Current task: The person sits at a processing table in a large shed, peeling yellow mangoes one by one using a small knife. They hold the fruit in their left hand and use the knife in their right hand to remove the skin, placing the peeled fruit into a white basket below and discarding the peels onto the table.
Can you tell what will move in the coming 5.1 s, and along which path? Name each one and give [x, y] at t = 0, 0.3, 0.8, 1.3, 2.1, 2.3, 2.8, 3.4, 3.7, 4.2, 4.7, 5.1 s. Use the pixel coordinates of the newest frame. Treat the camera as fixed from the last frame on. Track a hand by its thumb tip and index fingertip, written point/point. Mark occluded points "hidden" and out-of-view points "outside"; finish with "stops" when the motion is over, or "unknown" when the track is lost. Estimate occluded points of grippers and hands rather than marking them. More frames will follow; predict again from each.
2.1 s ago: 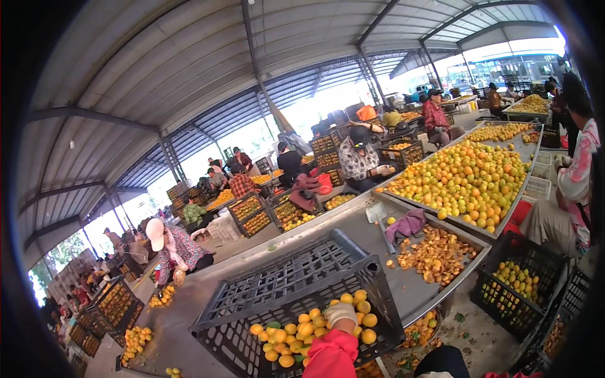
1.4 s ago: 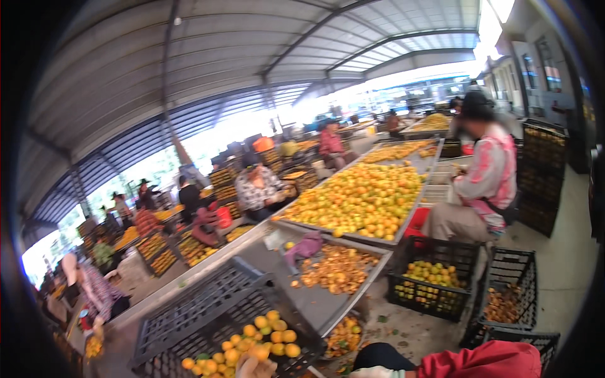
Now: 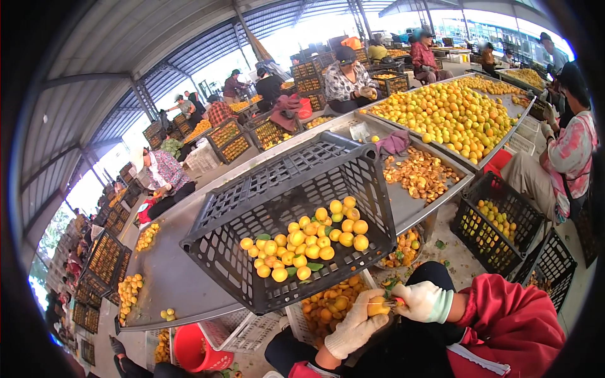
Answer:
small knife with a red handle: [394, 302] [393, 310] [402, 313] [397, 320] [391, 320] [393, 319] [388, 319] [393, 318] [395, 309] [394, 307] [409, 309] [391, 309]
yellow-orange fruit: [377, 306] [378, 313] [369, 310] [367, 311] [367, 309] [367, 307] [366, 303] [370, 300] [374, 298] [375, 295] [367, 297] [382, 307]
left hand: [386, 314]/[381, 293] [386, 318]/[382, 303] [362, 318]/[375, 293] [361, 321]/[371, 295] [353, 313]/[376, 293] [355, 310]/[376, 294] [359, 303]/[379, 290] [355, 299]/[380, 290] [371, 296]/[385, 290] [379, 298]/[379, 287] [362, 292]/[379, 289] [374, 299]/[390, 304]
right hand: [396, 306]/[400, 295] [386, 316]/[385, 306] [398, 322]/[398, 313] [398, 327]/[400, 316] [391, 325]/[396, 316] [393, 325]/[398, 316] [386, 327]/[390, 320] [389, 327]/[394, 321] [396, 319]/[400, 312] [393, 317]/[397, 309] [397, 317]/[402, 300] [381, 325]/[382, 297]

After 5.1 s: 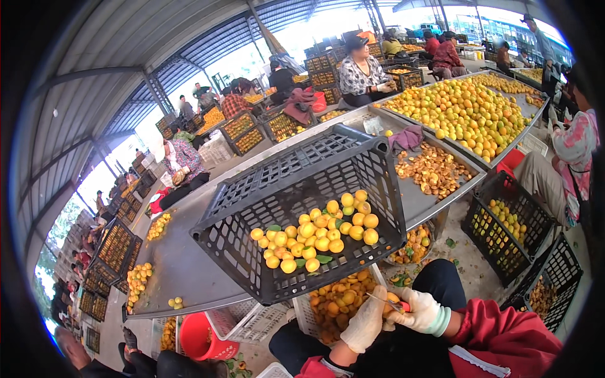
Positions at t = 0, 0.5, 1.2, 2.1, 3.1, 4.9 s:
small knife with a red handle: [397, 305] [407, 295] [403, 302] [383, 274] [404, 273] [521, 301]
yellow-orange fruit: [389, 302] [387, 305] [390, 301] [342, 309] [378, 309] hidden
left hand: [381, 294]/[397, 300] [377, 300]/[381, 281] [381, 293]/[381, 278] [317, 298]/[351, 296] [363, 290]/[379, 300] [288, 251]/[285, 244]
right hand: [386, 320]/[389, 293] [389, 306]/[384, 296] [387, 312]/[387, 293] [371, 285]/[369, 271] [386, 274]/[387, 292] [522, 300]/[521, 298]

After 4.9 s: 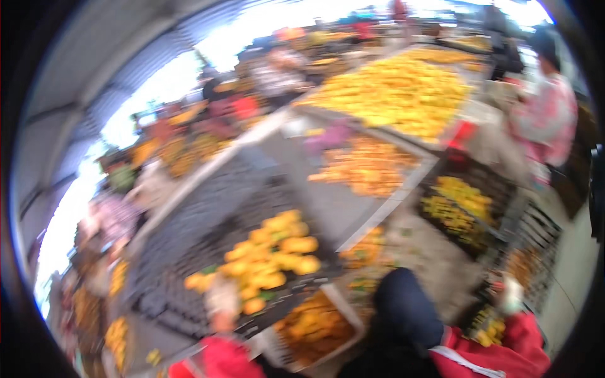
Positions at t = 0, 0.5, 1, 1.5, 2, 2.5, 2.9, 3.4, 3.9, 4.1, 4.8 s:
small knife with a red handle: [498, 283] [449, 257] [337, 304] [332, 324] [346, 332] [343, 339] [353, 339] [353, 341] [351, 335] [348, 335] [349, 326]
yellow-green fruit: hidden [229, 268] [285, 312] [308, 334] [321, 338] [315, 347] [299, 340] [310, 342] [316, 334] [312, 334] [324, 340]
left hand: [230, 285]/[227, 277] [253, 267]/[234, 260] [269, 313]/[290, 299] [287, 337]/[307, 319] [328, 341]/[321, 328] [288, 351]/[319, 329] [284, 351]/[303, 323] [291, 349]/[315, 326] [317, 340]/[325, 322] [322, 342]/[313, 319] [343, 349]/[313, 318]
right hand: [499, 283]/[497, 280] [454, 260]/[451, 251] [342, 321]/[343, 315] [336, 342]/[334, 337] [346, 341]/[350, 330] [343, 359]/[348, 361] [350, 352]/[355, 342] [349, 349]/[353, 339] [350, 344]/[355, 333] [350, 343]/[356, 333] [334, 344]/[329, 330]

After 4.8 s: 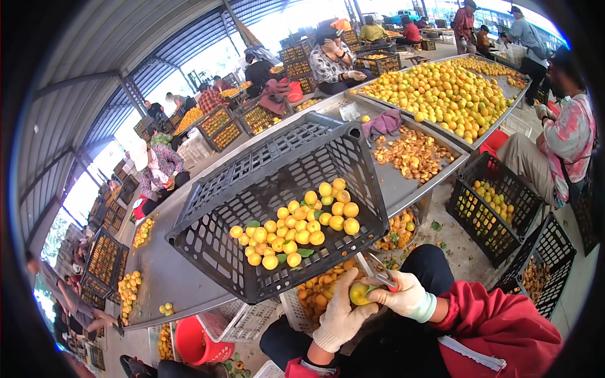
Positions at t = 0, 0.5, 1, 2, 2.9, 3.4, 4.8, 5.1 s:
small knife with a red handle: [386, 281] [424, 277] [399, 307] [388, 312] [383, 301] [385, 306] [394, 294] [386, 279]
yellow-green fruit: [360, 294] [367, 292] [365, 296] [367, 297] [355, 289] [367, 291] [379, 295] [374, 288]
left hand: [377, 304]/[354, 271] [379, 302]/[365, 277] [378, 305]/[364, 282] [348, 287]/[376, 284] [357, 288]/[362, 274] [345, 284]/[379, 282] [378, 293]/[371, 272] [375, 286]/[375, 268]
right hand: [370, 296]/[367, 283] [420, 287]/[430, 274] [395, 321]/[404, 311] [379, 323]/[387, 315] [376, 317]/[387, 311] [376, 315]/[381, 307] [380, 308]/[378, 282] [378, 293]/[373, 272]

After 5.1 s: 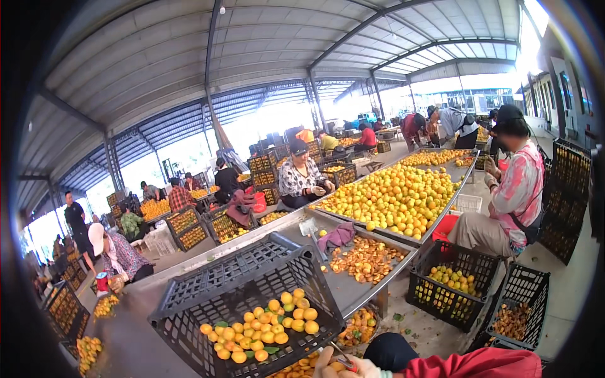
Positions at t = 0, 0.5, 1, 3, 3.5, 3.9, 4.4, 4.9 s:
small knife with a red handle: [348, 362] [345, 373] [349, 370] [352, 329] [347, 334] [347, 334] [349, 360] [350, 357]
yellow-green fruit: [337, 369] [339, 369] [335, 372] [326, 373] [328, 374] outside outside outside
left hand: [337, 366]/[336, 354] [327, 358]/[344, 356] [335, 368]/[324, 357] [315, 366]/[326, 368] [324, 369]/[334, 369] outside [322, 372]/[336, 376] [319, 372]/[337, 377]
right hand: [342, 373]/[336, 358] outside/[331, 357] outside/[332, 360] [339, 326]/[344, 345] [334, 325]/[338, 334] [328, 334]/[341, 352] [326, 365]/[333, 374] [335, 364]/[334, 363]

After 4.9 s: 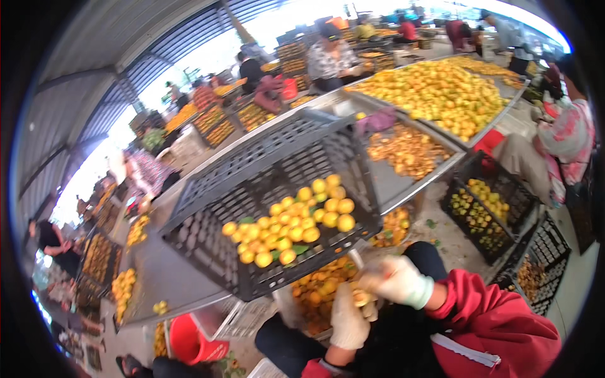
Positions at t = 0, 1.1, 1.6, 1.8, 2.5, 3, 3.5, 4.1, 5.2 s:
small knife with a red handle: [384, 271] [503, 253] [394, 289] [404, 281] [384, 262] [368, 282] [373, 284] [381, 299] [375, 297]
round golden-yellow fruit: hidden hidden [320, 203] [319, 204] [346, 256] [348, 284] [355, 289] [335, 287] [351, 283]
left hand: [346, 287]/[365, 293] [307, 273]/[295, 269] [330, 213]/[318, 205] [333, 214]/[322, 211] [355, 267]/[348, 247] [362, 291]/[348, 270] [369, 292]/[354, 276] [338, 296]/[341, 272] [336, 286]/[354, 276]
right hand: [366, 279]/[364, 276] [499, 253]/[501, 249] [387, 298]/[397, 293] [396, 288]/[402, 281] [383, 274]/[380, 270] [367, 291]/[370, 280] [363, 301]/[363, 293] [376, 308]/[382, 301] [373, 302]/[373, 294]

